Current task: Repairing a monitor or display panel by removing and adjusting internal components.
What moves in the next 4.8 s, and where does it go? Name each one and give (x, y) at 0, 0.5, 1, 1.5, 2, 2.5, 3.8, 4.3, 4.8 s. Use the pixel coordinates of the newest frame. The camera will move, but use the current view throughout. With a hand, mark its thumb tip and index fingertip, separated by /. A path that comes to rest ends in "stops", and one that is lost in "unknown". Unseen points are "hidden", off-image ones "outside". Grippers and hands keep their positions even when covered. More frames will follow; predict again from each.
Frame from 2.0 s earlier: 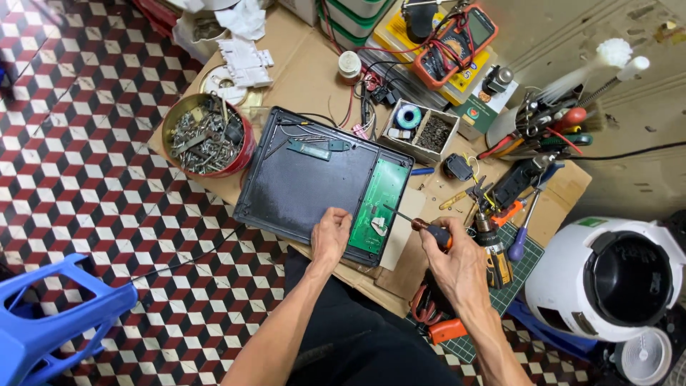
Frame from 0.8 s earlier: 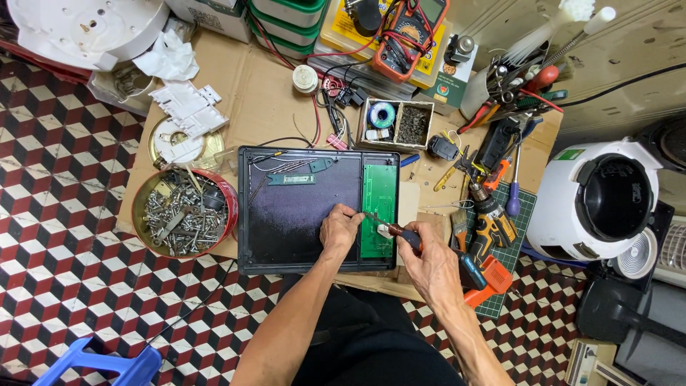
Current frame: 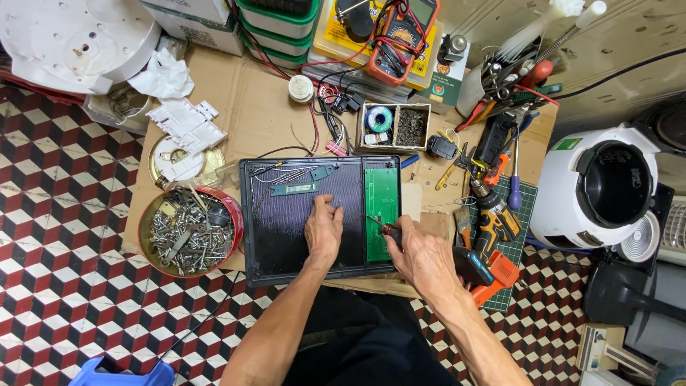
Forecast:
orange and black screwdriver: (390, 231) (394, 227) (411, 236) (426, 241) (409, 228) (403, 199) (393, 170) (385, 162) (384, 167)
left hand: (340, 207)/(329, 200) (340, 203)/(336, 202) (352, 199)/(356, 202) (359, 196)/(362, 202) (368, 185)/(371, 188) (366, 182)/(369, 180) (366, 180)/(368, 176) (348, 201)/(347, 191) (311, 217)/(302, 195)
right hand: (390, 236)/(402, 231) (389, 233)/(405, 231) (418, 247)/(422, 245) (437, 249)/(438, 247) (410, 245)/(419, 229) (403, 214)/(410, 201) (395, 180)/(397, 164) (381, 166)/(388, 155) (379, 167)/(394, 164)

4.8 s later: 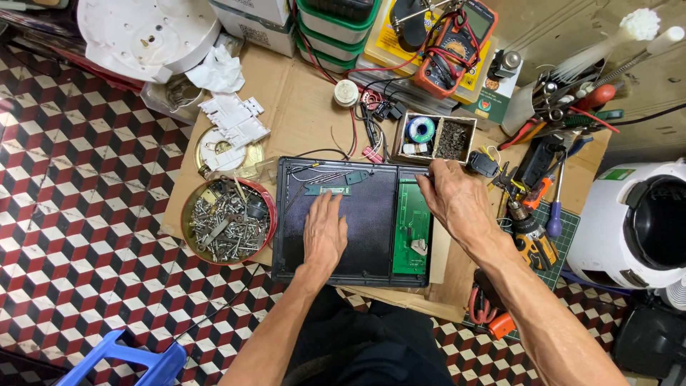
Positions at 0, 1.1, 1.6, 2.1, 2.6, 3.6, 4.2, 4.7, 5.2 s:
dark green needle case: (327, 191) (350, 217) stops
small dark green case cap: (356, 177) (371, 208) stops
thin wire loop with cleaning needles: (320, 178) (326, 215) stops
thin black tool with brass tip: (303, 168) (316, 194) stops
left hand: (343, 219)/(337, 196) (361, 239)/(348, 209) (354, 240)/(349, 207) stops
right hand: (422, 179)/(437, 177) (422, 188)/(432, 177) (424, 193)/(431, 174) (421, 187)/(426, 178) (417, 183)/(428, 174) (415, 187)/(422, 178) (416, 174)/(435, 177) (413, 183)/(419, 174) (416, 180)/(426, 173)

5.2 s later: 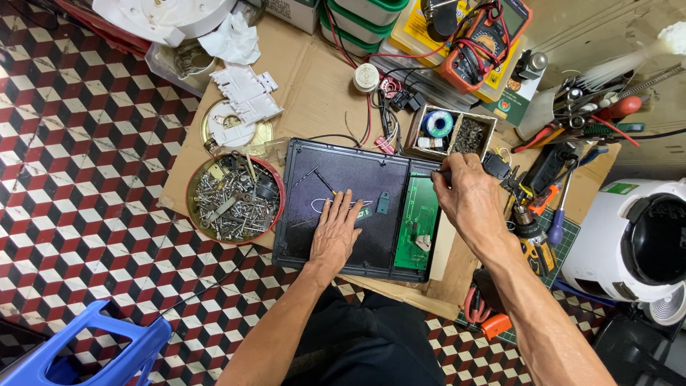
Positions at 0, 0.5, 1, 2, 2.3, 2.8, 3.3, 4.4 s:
orange and black screwdriver: (442, 176) (484, 206) (455, 215) (455, 237) stops
dark green needle case: (361, 213) (349, 219) (349, 219) (351, 243) (343, 271) (350, 304) (335, 293) (286, 253)
thin metal needle: hidden hidden hidden (311, 229) (317, 259) (334, 303) hidden (361, 241)
left hand: (360, 229)/(359, 200) (320, 192)/(315, 167) (315, 198)/(308, 181) (320, 237)/(322, 231) (327, 268)/(327, 262) (337, 313)/(331, 306) (347, 310)/(341, 287) (287, 267)/(291, 251)
right hand: (436, 177)/(447, 170) (501, 214)/(504, 207) (441, 236)/(446, 224) (358, 260)/(362, 242) (352, 289)/(355, 270) (358, 323)/(361, 304) (350, 313)/(356, 289) (363, 248)/(365, 238)

